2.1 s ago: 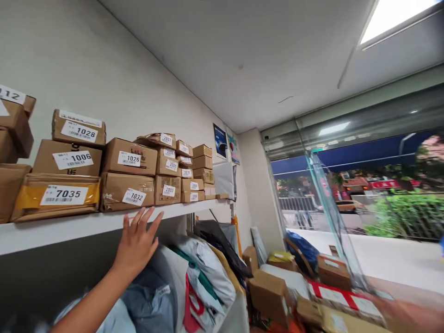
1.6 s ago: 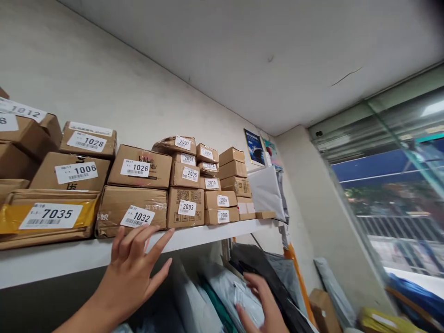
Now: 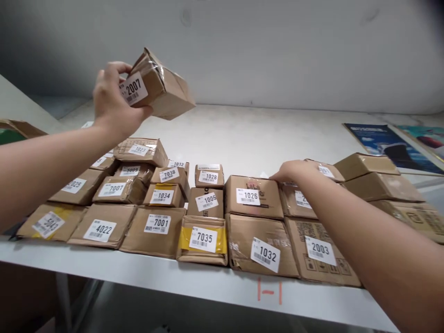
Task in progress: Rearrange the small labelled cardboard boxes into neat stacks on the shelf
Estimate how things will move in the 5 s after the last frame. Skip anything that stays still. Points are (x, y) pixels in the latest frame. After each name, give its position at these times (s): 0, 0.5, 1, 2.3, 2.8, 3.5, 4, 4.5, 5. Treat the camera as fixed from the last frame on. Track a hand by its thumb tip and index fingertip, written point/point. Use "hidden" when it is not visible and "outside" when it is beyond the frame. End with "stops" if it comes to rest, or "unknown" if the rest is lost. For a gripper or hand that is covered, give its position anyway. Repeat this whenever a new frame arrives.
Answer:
cardboard box labelled 2007: (156, 88) (110, 88) (78, 111) (219, 143) (214, 139) (200, 134) (215, 154) (213, 156) (219, 156)
flat cardboard box labelled 2006: hidden (207, 140) (177, 157) (171, 153) stops
cardboard box labelled 2005: (297, 200) (297, 200) (297, 200) (295, 199) (299, 188) (274, 152) (246, 160) stops
left hand: (146, 113)/(129, 70) (104, 121)/(66, 75) (69, 141)/(33, 100) (211, 151)/(213, 130) (204, 150)/(207, 128) (191, 148)/(189, 123) (206, 160)/(214, 144) (206, 165)/(209, 147) (231, 152)/(227, 126)

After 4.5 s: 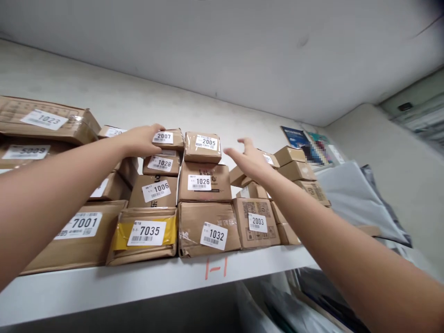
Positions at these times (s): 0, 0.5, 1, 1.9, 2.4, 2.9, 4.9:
stack of three boxes labelled 3001, 2012, 2010: (255, 176) (255, 176) (255, 176) (262, 174) (265, 174) (263, 171) outside
left hand: (158, 150)/(164, 130) (185, 134)/(182, 105) (278, 180)/(274, 141) (275, 169)/(263, 145) (285, 164)/(252, 145) (273, 161)/(259, 150) outside/(272, 329)
right hand: (224, 149)/(237, 141) (285, 196)/(289, 189) (320, 222)/(299, 194) (302, 244)/(303, 222) (291, 203)/(304, 181) (252, 186)/(279, 166) outside

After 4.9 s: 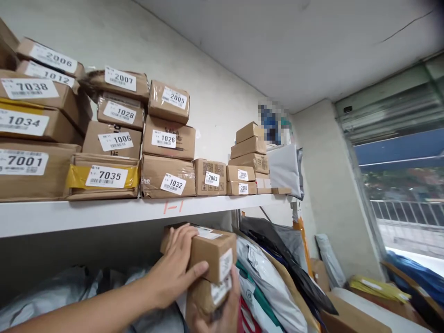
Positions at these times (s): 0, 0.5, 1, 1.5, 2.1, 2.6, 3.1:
stack of three boxes labelled 3001, 2012, 2010: (208, 273) (190, 268) (192, 246) stops
cardboard box labelled 2003: (211, 178) (211, 178) (214, 177) (215, 173) (219, 150) (224, 139) (217, 141)
stack of two boxes labelled 2009, 2008: (241, 180) (241, 180) (240, 178) (240, 177) (236, 178) (214, 177) (219, 176)
left hand: (216, 265)/(208, 234) (191, 248)/(186, 237) (200, 193)/(225, 162) (206, 189)/(225, 159) (222, 162)/(234, 137) (224, 153)/(235, 127) (220, 155)/(223, 136)
right hand: (214, 302)/(246, 269) (195, 273)/(218, 249) (240, 196)/(239, 159) (242, 192)/(239, 161) (244, 194)/(241, 162) (210, 199)/(217, 159) (226, 207)/(248, 184)

